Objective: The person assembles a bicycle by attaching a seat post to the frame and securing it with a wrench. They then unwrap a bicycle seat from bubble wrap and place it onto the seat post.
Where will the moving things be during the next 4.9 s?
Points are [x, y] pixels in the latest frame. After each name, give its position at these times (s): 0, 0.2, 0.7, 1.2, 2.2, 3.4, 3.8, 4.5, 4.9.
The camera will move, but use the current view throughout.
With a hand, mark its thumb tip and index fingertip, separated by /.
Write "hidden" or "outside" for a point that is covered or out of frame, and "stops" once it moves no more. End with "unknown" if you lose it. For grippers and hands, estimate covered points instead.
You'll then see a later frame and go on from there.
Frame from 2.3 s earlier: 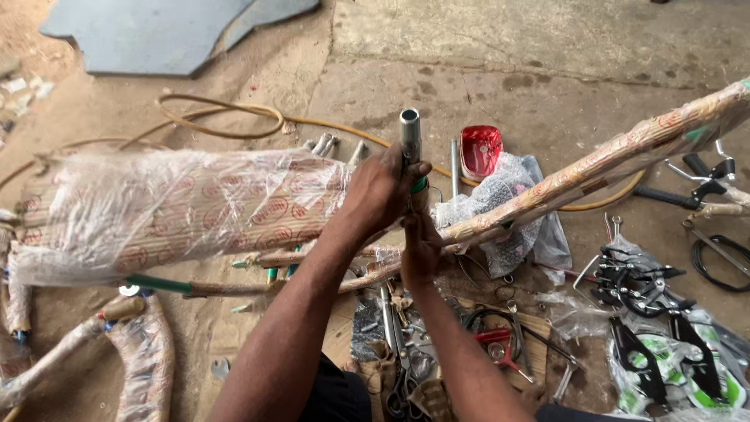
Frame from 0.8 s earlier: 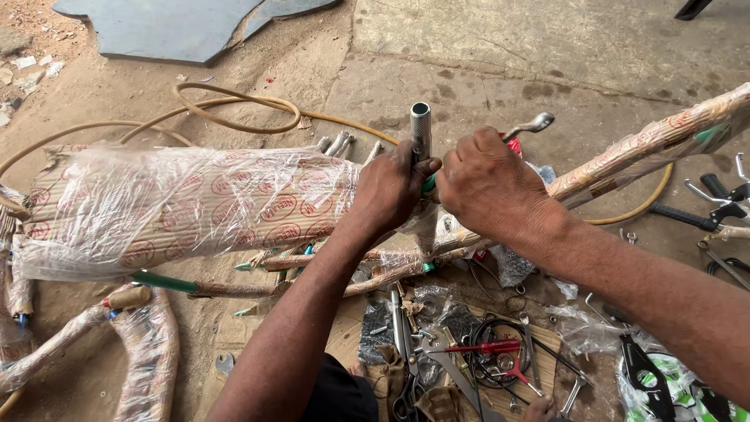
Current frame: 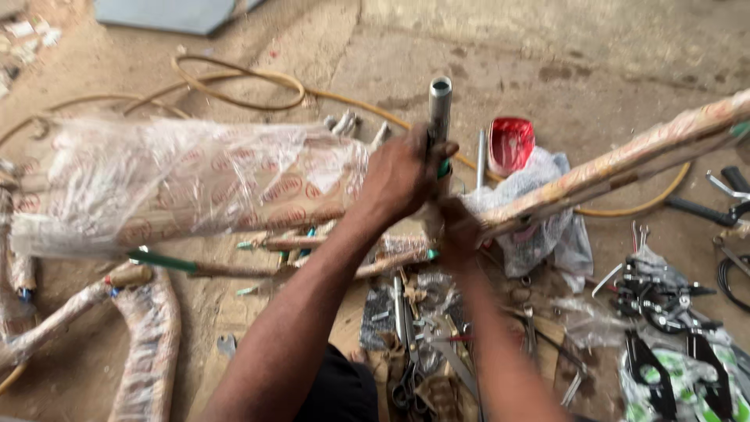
wrapped bicycle frame: [393, 205] [382, 207] [377, 210] stops
silver seat post: [439, 117] [419, 116] [416, 118] [414, 116] [408, 114] [403, 119] [403, 124] [402, 123] [408, 132]
offset ring wrench: [443, 210] [431, 223] [501, 166] [479, 175] [496, 150] [492, 150] [484, 178] [472, 191] [481, 168]
left hand: [450, 145]/[431, 150] [435, 145]/[417, 150] [431, 145]/[417, 151] [431, 144]/[412, 146] [422, 147]/[406, 145] [422, 146]/[402, 148] [422, 154]/[402, 155] [404, 197]/[397, 172] [407, 191]/[401, 175]
right hand: [447, 188]/[457, 195] [427, 212]/[419, 214] [421, 193]/[462, 188] [444, 203]/[474, 197] [435, 191]/[464, 190] [421, 188]/[449, 173] [426, 195]/[456, 196] [433, 201]/[458, 204] [439, 176]/[468, 184]

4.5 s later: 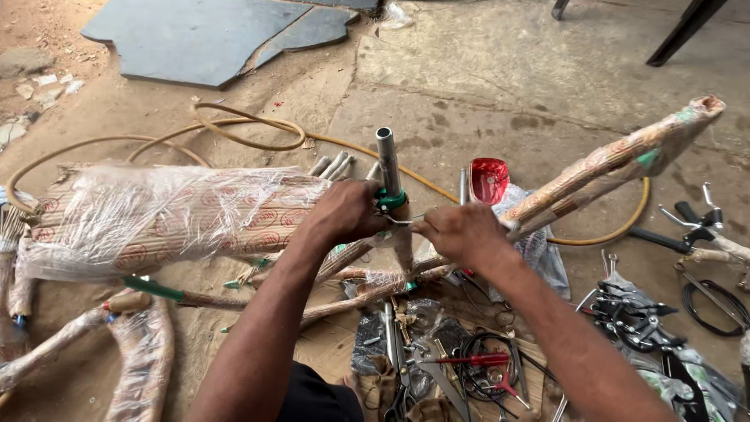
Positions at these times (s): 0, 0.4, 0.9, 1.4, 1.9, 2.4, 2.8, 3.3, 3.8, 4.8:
wrapped bicycle frame: [363, 237] [364, 236] [376, 245] [409, 282] [441, 300] [447, 297] [443, 297] [441, 298] stops
silver seat post: [389, 163] [394, 170] [404, 188] [438, 220] [468, 229] [475, 244] [481, 244] [487, 242] [475, 242] [482, 229]
offset ring wrench: [451, 222] [457, 201] [432, 251] [456, 280] [490, 291] [495, 303] [495, 308] [539, 287] [503, 312] [545, 268]
left hand: [391, 225]/[386, 204] [394, 220]/[389, 206] [427, 240]/[396, 235] [469, 255]/[421, 267] [505, 274]/[470, 280] [490, 307]/[469, 282] [483, 308]/[476, 289] [483, 301]/[475, 280] [474, 296]/[474, 280] [480, 287]/[479, 270]
right hand: [417, 230]/[439, 233] [421, 207]/[446, 215] [421, 244]/[425, 250] [447, 275]/[448, 277] [485, 285]/[480, 285] [492, 304]/[490, 302] [490, 304]/[493, 314] [513, 297]/[542, 294] [496, 309]/[501, 320] [513, 291]/[546, 283]

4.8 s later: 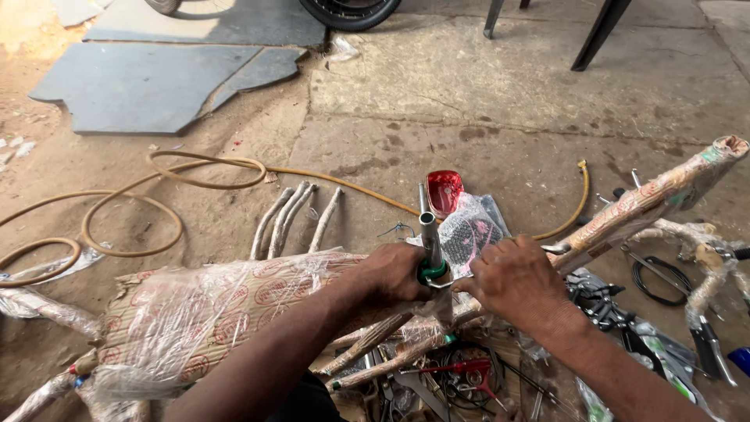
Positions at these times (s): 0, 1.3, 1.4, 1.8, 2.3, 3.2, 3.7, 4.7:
offset ring wrench: [492, 268] [502, 267] [498, 260] [494, 257] [499, 258] [481, 255] [503, 265] [493, 276]
right hand: [467, 295]/[496, 283] [497, 281]/[531, 276] [489, 274]/[523, 265] [484, 271]/[518, 256] [499, 257]/[517, 252] [471, 272]/[514, 261] [515, 277]/[527, 269] [472, 291]/[497, 277]

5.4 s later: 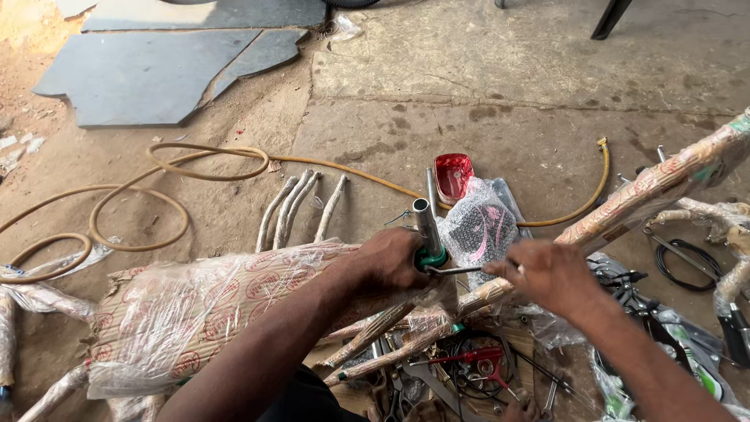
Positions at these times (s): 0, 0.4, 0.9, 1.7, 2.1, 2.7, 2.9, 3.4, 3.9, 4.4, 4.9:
offset ring wrench: [492, 267] [466, 292] [486, 257] [446, 293] [492, 257] [471, 296] [493, 270] [493, 272] [499, 273] stops
right hand: [484, 271]/[523, 276] [471, 291]/[470, 293] [474, 266]/[511, 252] [443, 298]/[448, 312] [483, 272]/[523, 267] [472, 301]/[489, 312] [495, 281]/[537, 286] [487, 284]/[515, 271] [502, 285]/[547, 292] [494, 286]/[531, 282] [506, 296]/[548, 302]

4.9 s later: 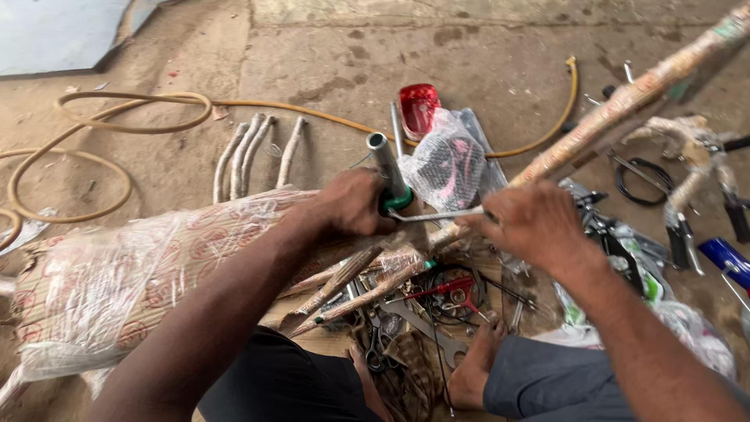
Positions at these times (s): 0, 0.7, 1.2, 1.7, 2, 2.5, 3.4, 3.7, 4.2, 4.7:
silver seat post: [387, 165] [382, 176] [385, 168] [385, 188] [383, 188] [389, 173] [401, 217] [397, 216] [394, 189] [405, 205]
offset ring wrench: [469, 212] [440, 232] [463, 199] [467, 213] [463, 220] [465, 221] [471, 243] [463, 248] [436, 242] [471, 230]
left hand: [396, 227]/[397, 212] [396, 233]/[396, 210] [394, 223]/[394, 210] [396, 242]/[403, 218] [397, 242]/[396, 226] [397, 235]/[400, 212] [403, 253]/[405, 229] [402, 254]/[410, 231] [402, 249]/[399, 222] [410, 254]/[404, 220]
right hand: [474, 229]/[513, 230] [438, 227]/[446, 226] [476, 205]/[489, 184] [454, 223]/[493, 214] [453, 228]/[483, 221] [465, 230]/[505, 233] [499, 239]/[471, 232] [478, 244]/[459, 235] [424, 251]/[443, 242] [473, 248]/[474, 222]

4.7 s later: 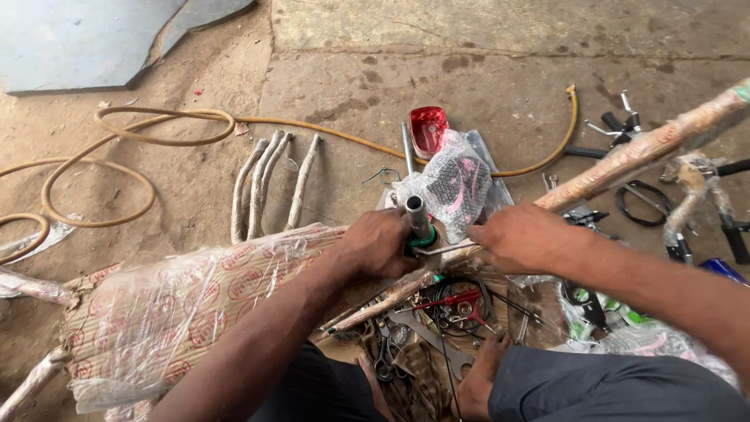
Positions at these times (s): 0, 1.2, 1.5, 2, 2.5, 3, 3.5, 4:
silver seat post: [418, 218] [404, 215] [404, 210] [409, 228] [412, 229] [421, 202] [425, 199] [429, 195]
offset ring wrench: [480, 243] [441, 258] [445, 283] [452, 321] stops
bubble-wrapped bicycle seat: [451, 182] [451, 182] [451, 182] [450, 185] [457, 170] [533, 99] [465, 102] [449, 91]
left hand: [423, 264]/[418, 232] [426, 252]/[424, 241] [424, 237]/[412, 230] [427, 239]/[418, 229] [432, 242]/[419, 228] [421, 198]/[421, 181] [434, 189]/[423, 177] [438, 185]/[418, 189]
right hand: [482, 260]/[483, 236] [433, 267]/[446, 254] [433, 297]/[456, 295] [453, 213]/[495, 183] [443, 199]/[449, 196] [563, 172]/[541, 141] [537, 171]/[507, 135] [511, 155]/[496, 120]

